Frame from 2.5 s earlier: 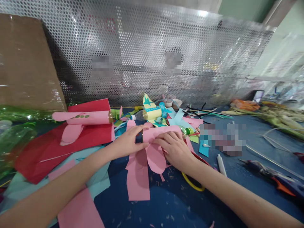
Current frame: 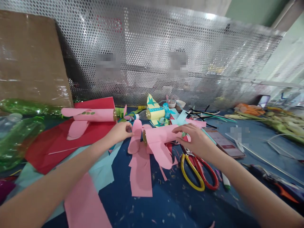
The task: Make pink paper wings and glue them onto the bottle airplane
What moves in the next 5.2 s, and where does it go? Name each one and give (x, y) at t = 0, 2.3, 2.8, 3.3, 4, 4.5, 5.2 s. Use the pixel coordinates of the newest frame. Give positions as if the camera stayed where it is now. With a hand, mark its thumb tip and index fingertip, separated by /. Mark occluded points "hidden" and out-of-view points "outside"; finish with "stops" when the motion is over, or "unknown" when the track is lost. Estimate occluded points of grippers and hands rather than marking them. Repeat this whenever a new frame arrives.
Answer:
pink paper-wrapped bottle airplane: (161, 136) (177, 130) stops
small rounded pink paper wing: (136, 136) (158, 128) (156, 135) (157, 137) (163, 121) (169, 128) (152, 112)
dark blue hot glue gun: (281, 185) hidden (246, 123) (206, 126) (216, 125) (217, 124) (214, 124)
left hand: (136, 134)/(132, 133) (157, 124)/(156, 124) (152, 130)/(153, 130) (153, 131)/(152, 134) (162, 117)/(160, 118) (167, 125)/(166, 127) (152, 110)/(152, 113)

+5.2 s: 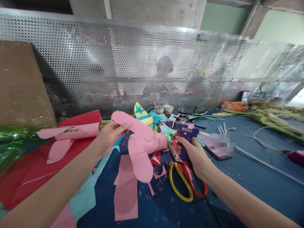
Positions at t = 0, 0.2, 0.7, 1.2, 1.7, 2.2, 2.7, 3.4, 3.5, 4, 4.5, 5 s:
small rounded pink paper wing: (133, 125) (133, 136) (136, 148) (130, 141) (119, 127) (122, 129) (123, 130) stops
dark blue hot glue gun: (187, 134) (187, 134) (180, 139) (168, 150) (153, 143) (146, 141) (147, 142) (154, 140) (155, 140) (150, 140) (148, 141) (156, 138)
left hand: (132, 124)/(135, 125) (135, 133)/(135, 134) (136, 145)/(139, 142) (128, 139)/(129, 138) (118, 127)/(116, 128) (121, 127)/(120, 129) (122, 128)/(120, 129) (122, 128)/(117, 131) (121, 129)/(116, 131) (121, 129)/(118, 130) stops
right hand: (174, 136)/(179, 140) (174, 136)/(179, 140) (168, 143)/(172, 148) (159, 158)/(160, 165) (149, 153)/(149, 152) (144, 151)/(150, 156) (145, 152)/(153, 157) (154, 149)/(160, 153) (154, 149)/(160, 153) (149, 150)/(157, 154) (147, 152)/(154, 156) (155, 148)/(161, 151)

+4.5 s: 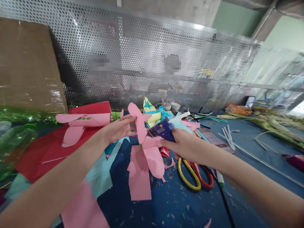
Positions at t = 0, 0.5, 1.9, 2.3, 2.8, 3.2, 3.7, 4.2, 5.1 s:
pink paper-wrapped bottle airplane: (152, 144) (152, 144) (152, 144) (152, 144) (152, 144) (152, 144) (152, 144) (152, 144) (156, 138)
small rounded pink paper wing: (139, 120) (140, 121) (151, 134) (150, 136) (150, 136) (151, 136) (148, 133) (150, 136) (150, 138)
dark blue hot glue gun: (164, 130) (172, 129) (259, 160) (263, 164) (270, 168) (276, 171) (282, 174) (278, 176) (267, 180)
left hand: (138, 118)/(134, 120) (138, 118)/(135, 119) (148, 130)/(148, 132) (147, 131)/(148, 132) (149, 133)/(148, 133) (149, 133)/(149, 131) (150, 130)/(146, 127) (150, 132)/(147, 132) (145, 122)/(145, 135)
right hand: (163, 141)/(170, 145) (170, 138)/(175, 142) (242, 162)/(239, 163) (245, 165)/(244, 167) unknown

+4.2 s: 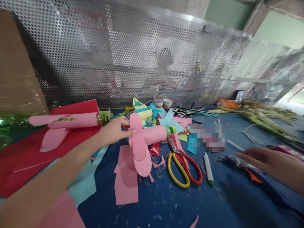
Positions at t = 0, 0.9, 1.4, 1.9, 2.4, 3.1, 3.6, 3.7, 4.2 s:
pink paper-wrapped bottle airplane: (153, 135) (146, 138) (146, 139) (147, 139) (147, 138) (152, 138) (147, 135) stops
small rounded pink paper wing: (138, 136) (137, 138) (138, 141) (138, 140) (137, 142) (139, 140) (130, 130) (130, 131) (127, 138)
dark blue hot glue gun: (262, 170) (256, 175) stops
left hand: (137, 132)/(135, 132) (130, 122)/(133, 136) (130, 139)/(132, 134) (132, 146)/(130, 135) (132, 147)/(132, 136) (133, 145)/(133, 134) (124, 132)/(129, 124) (124, 133)/(129, 123) (122, 141)/(129, 132)

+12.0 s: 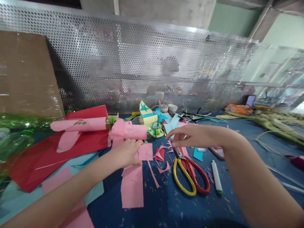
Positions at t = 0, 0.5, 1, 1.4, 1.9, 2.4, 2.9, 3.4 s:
rectangular pink paper piece: (132, 181) (132, 181) (152, 147) (161, 148) (155, 171) (157, 175) (160, 164) (158, 170)
left hand: (141, 164)/(143, 146) (139, 162)/(143, 151) (154, 135)/(149, 132) (149, 150)/(147, 142) (142, 173)/(140, 171) (151, 168)/(149, 164) (145, 160)/(148, 158) (145, 163)/(149, 160)
right hand: (172, 145)/(167, 141) (169, 146)/(165, 142) (158, 150)/(164, 149) (173, 143)/(172, 145) (174, 157)/(173, 155) (178, 158)/(173, 159) (178, 156)/(174, 151) (175, 156)/(172, 158)

